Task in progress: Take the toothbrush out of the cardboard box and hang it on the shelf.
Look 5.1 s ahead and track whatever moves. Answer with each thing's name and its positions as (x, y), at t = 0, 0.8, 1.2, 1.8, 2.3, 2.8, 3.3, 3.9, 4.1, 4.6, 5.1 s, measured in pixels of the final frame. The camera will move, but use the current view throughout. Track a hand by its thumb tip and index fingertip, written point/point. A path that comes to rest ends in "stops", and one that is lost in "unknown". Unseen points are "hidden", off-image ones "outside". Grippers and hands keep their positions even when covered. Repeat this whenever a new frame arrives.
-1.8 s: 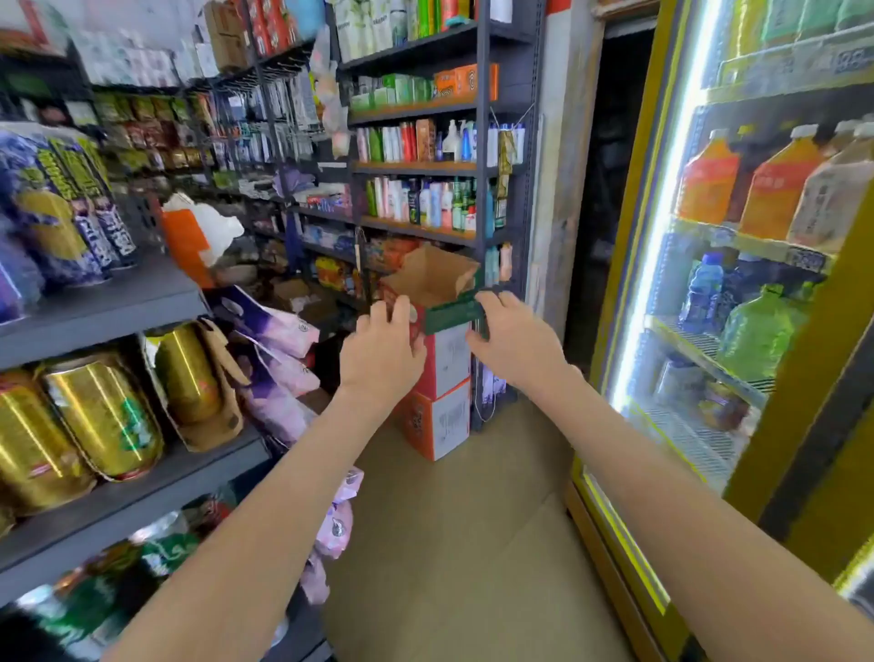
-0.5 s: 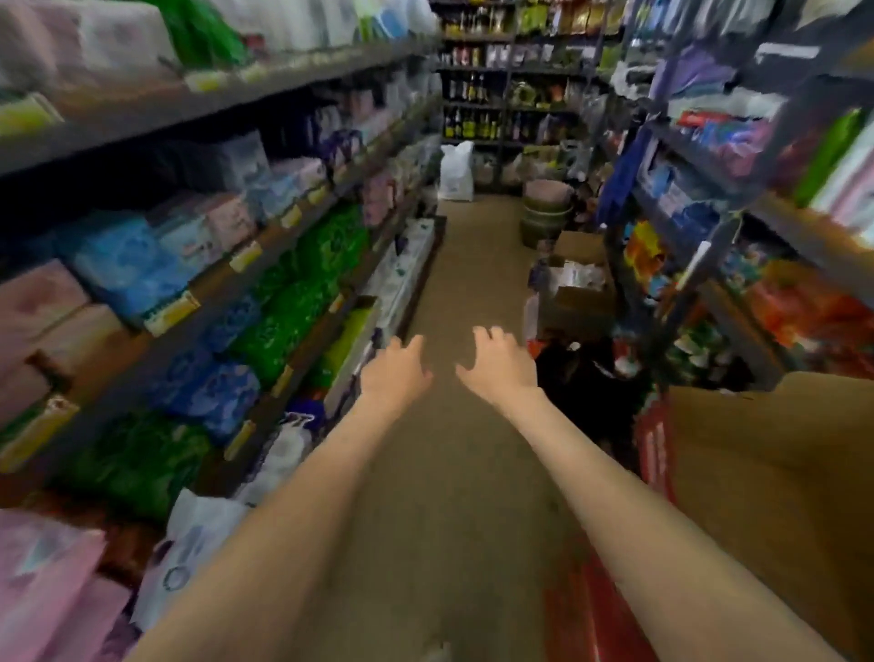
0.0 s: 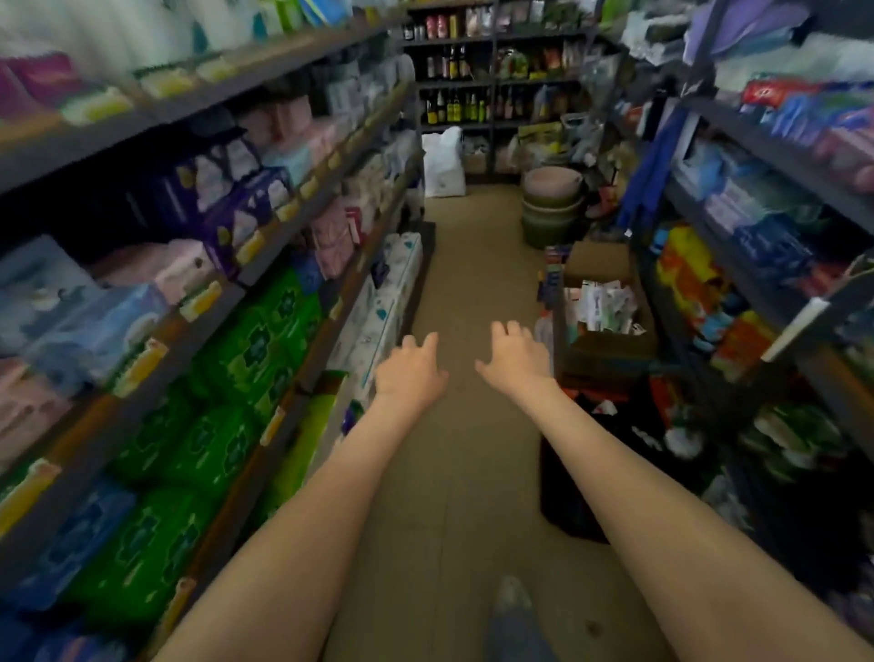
blue toothbrush in pale pink pack: hidden hidden hidden (593, 296) (593, 296) (595, 294) (584, 266) (571, 265) (573, 271) (577, 273) (612, 226)
beige toothbrush in pale pink pack: hidden hidden hidden (620, 301) (620, 301) (620, 301) (620, 301) (620, 301) (620, 301) (611, 296) (641, 229)
left hand: (443, 367)/(430, 331) (515, 150)/(518, 137) (563, 152)/(571, 145) (595, 221)/(609, 224) (588, 270)/(600, 274) (589, 278)/(588, 284) (590, 266)/(592, 266) (583, 263)/(585, 265) (585, 269)/(586, 272) (589, 270)/(590, 274) (623, 220)/(625, 225)
right hand: (473, 360)/(494, 328) (530, 159)/(545, 151) (583, 163)/(601, 157) (601, 250)/(618, 258) (591, 309)/(607, 311) (590, 296)/(597, 300) (593, 300)/(613, 304) (591, 292)/(603, 297) (606, 301)/(622, 308) (597, 295)/(612, 306) (613, 231)/(637, 235)

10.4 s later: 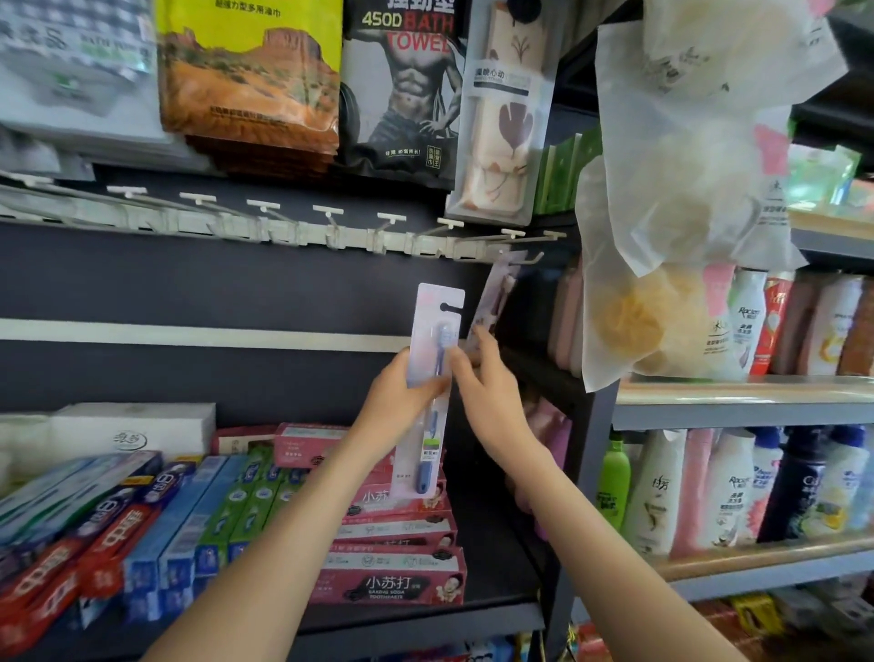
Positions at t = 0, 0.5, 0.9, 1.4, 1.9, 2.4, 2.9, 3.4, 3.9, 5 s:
blue toothbrush in pale pink pack: (427, 392) (470, 354) (526, 359) (518, 343) (520, 329) (526, 334) (514, 351) (514, 349) (516, 341) (501, 329)
left hand: (452, 372)/(446, 354) (480, 348)/(483, 336) (456, 288)/(450, 231) (421, 281)/(413, 242) (431, 274)/(436, 202) (432, 267)/(442, 214) (429, 271)/(442, 215) (424, 276)/(440, 221) (425, 274)/(440, 218) (431, 268)/(444, 210)
right hand: (452, 351)/(472, 322) (459, 318)/(476, 314) (504, 316)/(535, 287) (501, 308)/(535, 278) (504, 290)/(548, 259) (509, 292)/(553, 258) (504, 304)/(528, 294) (496, 312)/(526, 280) (492, 309)/(523, 286) (510, 274)/(539, 273)

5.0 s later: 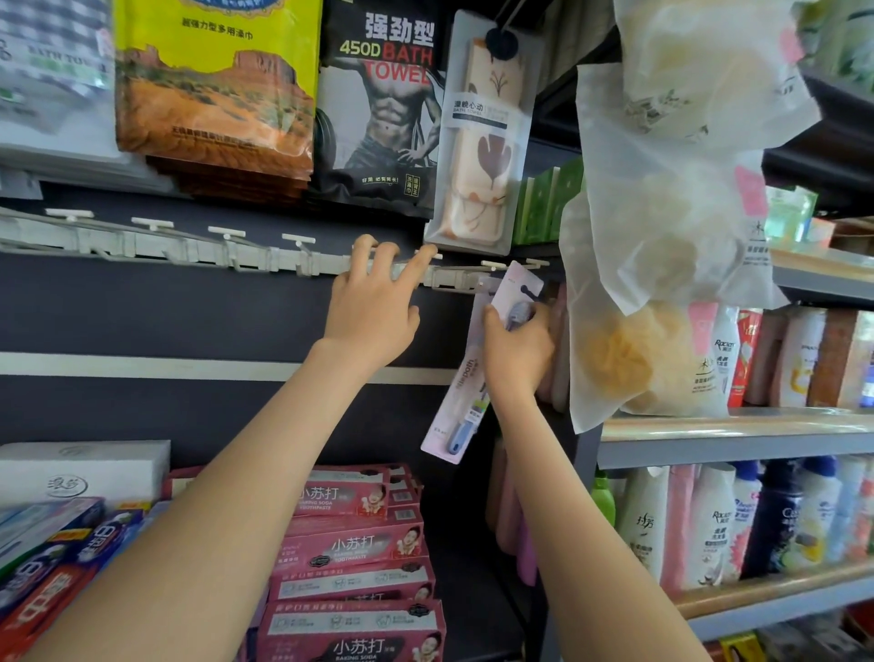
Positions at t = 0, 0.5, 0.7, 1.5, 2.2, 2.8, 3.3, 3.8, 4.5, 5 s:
blue toothbrush in pale pink pack: (482, 363) (473, 355) (464, 342) (483, 404) (503, 369) (478, 360) stops
left hand: (409, 299)/(423, 240) (411, 299)/(422, 240) (409, 300)/(422, 239) (384, 305)/(421, 241) (389, 306)/(420, 240) (391, 307)/(421, 238) (370, 424)/(372, 367) outside outside outside
right hand: (491, 306)/(520, 305) (503, 299)/(512, 315) (495, 284)/(507, 312) (460, 356)/(486, 342) (478, 337)/(503, 316) (469, 323)/(502, 311) (430, 416)/(460, 384) outside outside outside

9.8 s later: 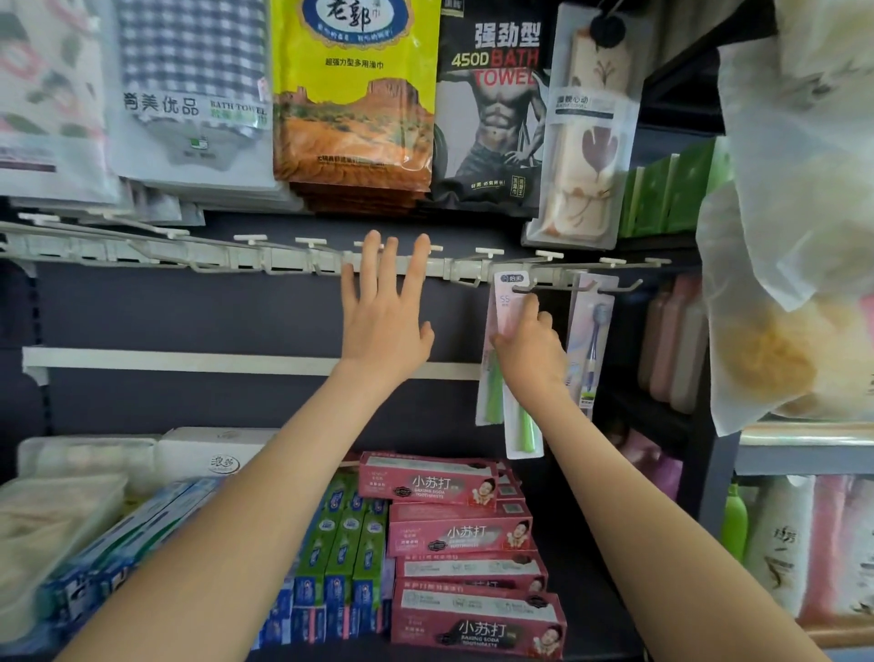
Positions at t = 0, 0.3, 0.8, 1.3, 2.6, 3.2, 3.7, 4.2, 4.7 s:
green toothbrush in pink and teal pack: (518, 363) (501, 348) (495, 356) stops
pink toothbrush in pink and teal pack: outside outside outside outside outside outside (319, 541) (419, 379) (397, 369)
light blue toothbrush in pink and teal pack: hidden hidden hidden hidden outside outside (391, 586) (535, 422) (523, 363)
left hand: (425, 320)/(417, 236) (408, 342)/(411, 267) outside outside outside outside (291, 591)/(288, 567) (430, 378)/(429, 365) (409, 356)/(409, 344)
right hand: (499, 333)/(532, 295) (481, 341)/(529, 304) outside outside outside outside (348, 576)/(385, 500) (496, 393)/(525, 354) (501, 332)/(529, 312)

